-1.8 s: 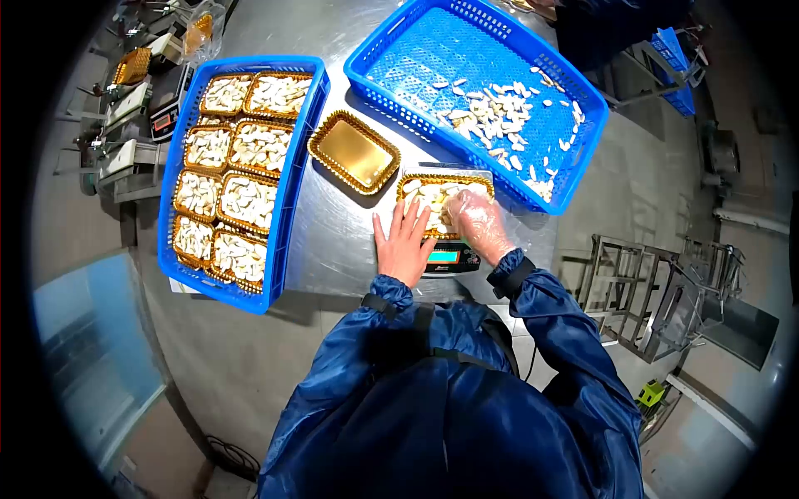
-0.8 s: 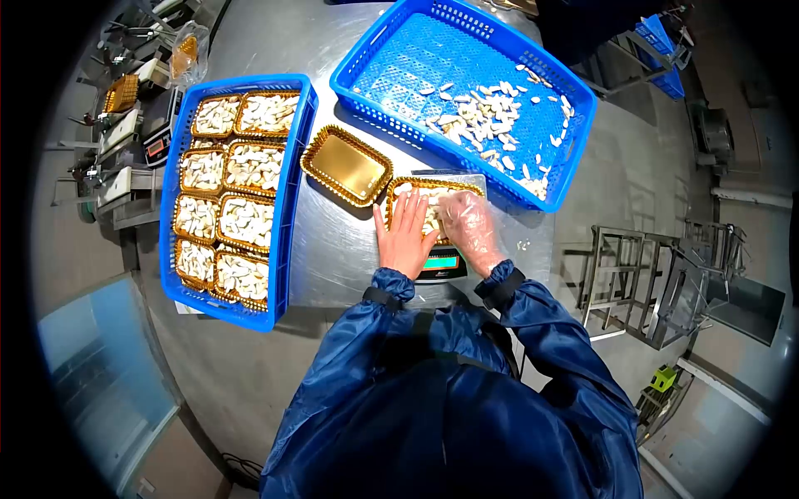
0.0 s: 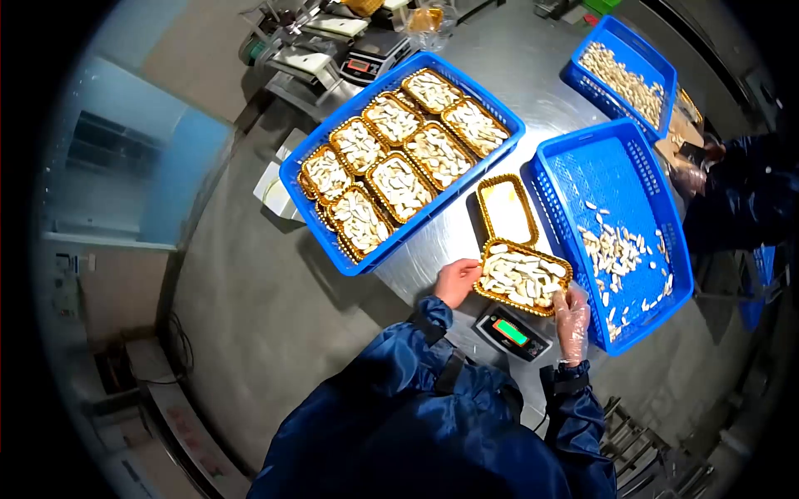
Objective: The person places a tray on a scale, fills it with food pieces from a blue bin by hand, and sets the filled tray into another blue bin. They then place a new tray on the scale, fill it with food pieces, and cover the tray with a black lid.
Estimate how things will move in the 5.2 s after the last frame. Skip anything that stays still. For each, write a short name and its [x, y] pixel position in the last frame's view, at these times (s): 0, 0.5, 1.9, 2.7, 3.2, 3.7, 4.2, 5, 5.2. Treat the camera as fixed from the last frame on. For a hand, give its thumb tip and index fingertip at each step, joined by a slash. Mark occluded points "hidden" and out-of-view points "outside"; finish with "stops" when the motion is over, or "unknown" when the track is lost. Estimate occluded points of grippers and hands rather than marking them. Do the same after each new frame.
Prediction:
gold plastic tray: [523, 277] [423, 151] [415, 86] stops
gold plastic tray: [507, 212] [507, 212] [507, 212] [508, 210] [513, 207] [529, 200] [542, 290] [552, 291] [552, 291]
left hand: [479, 266]/[478, 260] [323, 207]/[332, 207] [423, 231]/[429, 232] [485, 225]/[485, 225] [494, 222]/[494, 221] [487, 228]/[481, 224] [510, 274]/[508, 265] [513, 271]/[506, 254] [511, 279]/[503, 258]
right hand: [557, 290]/[557, 294] [461, 140]/[465, 149] [634, 261]/[630, 264] [495, 229]/[502, 233] [504, 223]/[509, 230] [538, 219]/[539, 221] [549, 323]/[552, 311] [626, 251]/[627, 251] [606, 237]/[614, 223]

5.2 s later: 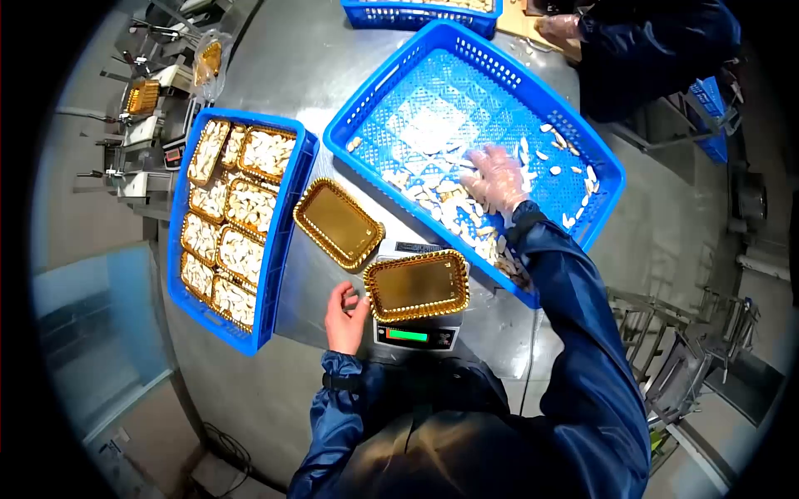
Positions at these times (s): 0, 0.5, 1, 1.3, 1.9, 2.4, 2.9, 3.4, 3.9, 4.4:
handful of pale food slices: hidden hidden hidden hidden [513, 253] [521, 249] [416, 289] stops
handful of pale food slices: hidden hidden hidden hidden hidden hidden hidden [519, 255] [518, 256] [535, 250]
left hand: [366, 296]/[348, 279] [362, 294]/[348, 278] [350, 309]/[344, 298] [360, 323]/[356, 313] [372, 304]/[366, 293] [358, 307]/[354, 299] [375, 302]/[364, 284] [368, 299]/[360, 284] [364, 300]/[362, 290] [356, 298]/[354, 288]
right hand: [468, 178]/[473, 153] [514, 270]/[488, 247] [514, 265]/[496, 249] [515, 263]/[504, 249] [516, 260]/[508, 247] [522, 262]/[516, 245] [420, 316]/[408, 297] [514, 263]/[533, 231] [506, 265]/[518, 247] [528, 253]/[532, 242]

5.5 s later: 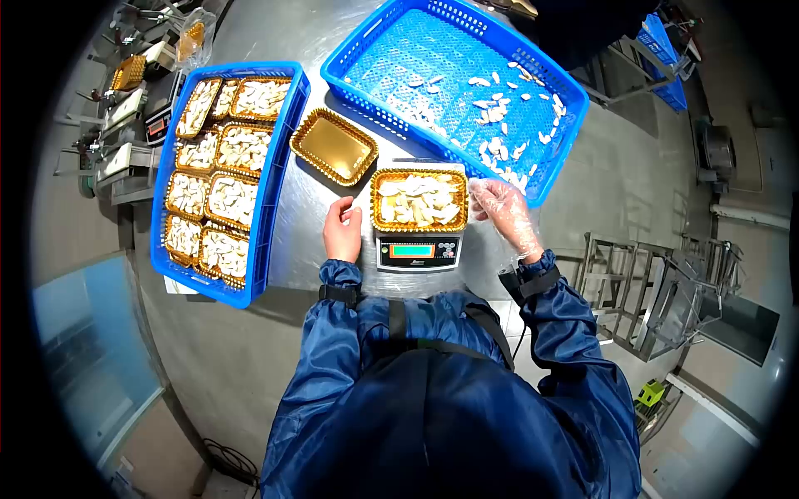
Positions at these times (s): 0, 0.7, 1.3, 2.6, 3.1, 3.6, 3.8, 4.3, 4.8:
handful of pale food slices: [481, 196] [473, 198] [477, 206] [477, 200] [465, 203] [454, 187] [454, 186] [455, 187] hidden
right hand: [476, 181]/[471, 190] [468, 189]/[467, 202] [472, 197]/[477, 210] [480, 194]/[481, 208] [464, 198]/[464, 195] [464, 185]/[464, 184] [459, 190]/[462, 188] [461, 188]/[463, 187] [503, 150]/[497, 158]

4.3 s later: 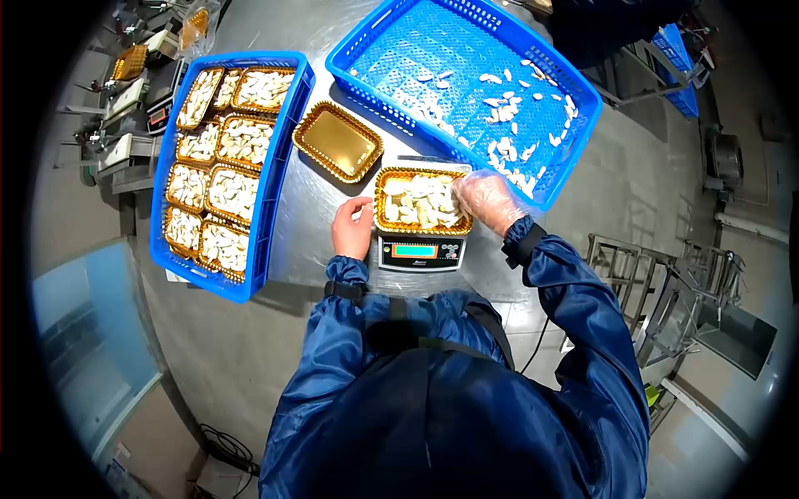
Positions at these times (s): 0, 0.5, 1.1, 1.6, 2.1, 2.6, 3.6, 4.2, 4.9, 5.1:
left hand: [367, 202]/[365, 197] [361, 202]/[360, 197] [361, 206]/[357, 196] [375, 210]/[370, 193] [376, 211]/[368, 190] [402, 210]/[386, 173] [399, 218]/[398, 195] [405, 211]/[399, 183] [415, 208]/[409, 177] [416, 208]/[409, 176]
right hand: [468, 189]/[470, 188] [513, 154]/[506, 161] [471, 203]/[467, 215] [441, 203]/[441, 196] [406, 199]/[401, 187] [417, 206]/[411, 194] [442, 208]/[438, 199] [442, 196]/[437, 185] [446, 174]/[449, 169] [457, 174]/[460, 171]

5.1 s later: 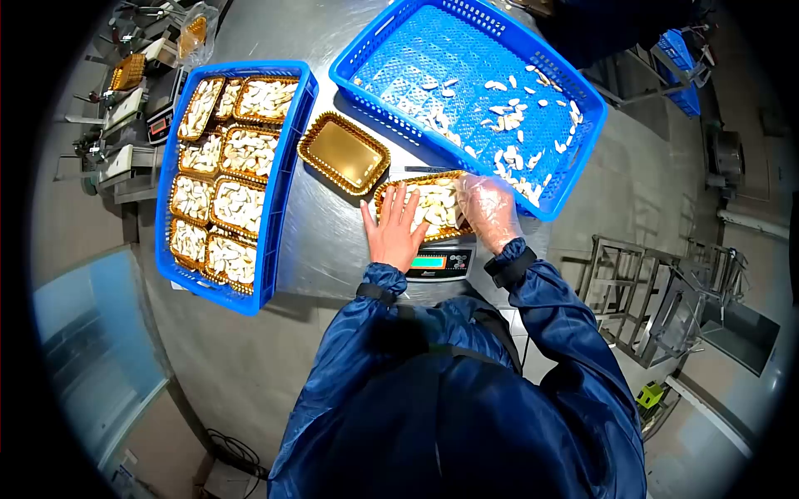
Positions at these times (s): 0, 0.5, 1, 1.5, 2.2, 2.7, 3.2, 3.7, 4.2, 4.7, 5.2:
right hand: [466, 186]/[469, 183] [452, 178]/[447, 163] [449, 176]/[449, 168] [450, 175]/[451, 170] [450, 175]/[451, 170] [457, 190]/[460, 185] [450, 193]/[450, 188] [449, 204]/[449, 208] [461, 212]/[453, 210] [459, 230]/[443, 217] [454, 232]/[442, 216]

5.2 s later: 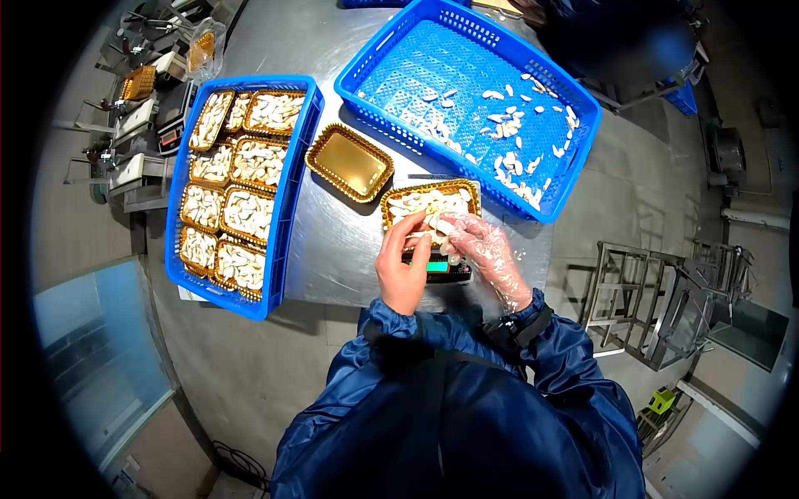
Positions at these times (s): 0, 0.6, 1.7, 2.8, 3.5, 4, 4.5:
left hand: [425, 233]/[422, 213] [398, 230]/[399, 220] [409, 232]/[404, 205] [413, 227]/[408, 222] [415, 215]/[411, 211] [415, 216]/[414, 212] [415, 223]/[416, 217]
right hand: [454, 229]/[442, 215] [471, 209]/[464, 197] [452, 214]/[457, 213] [456, 195]/[453, 186] [454, 193]/[454, 188] [462, 185]/[471, 189] [436, 219]/[440, 214]

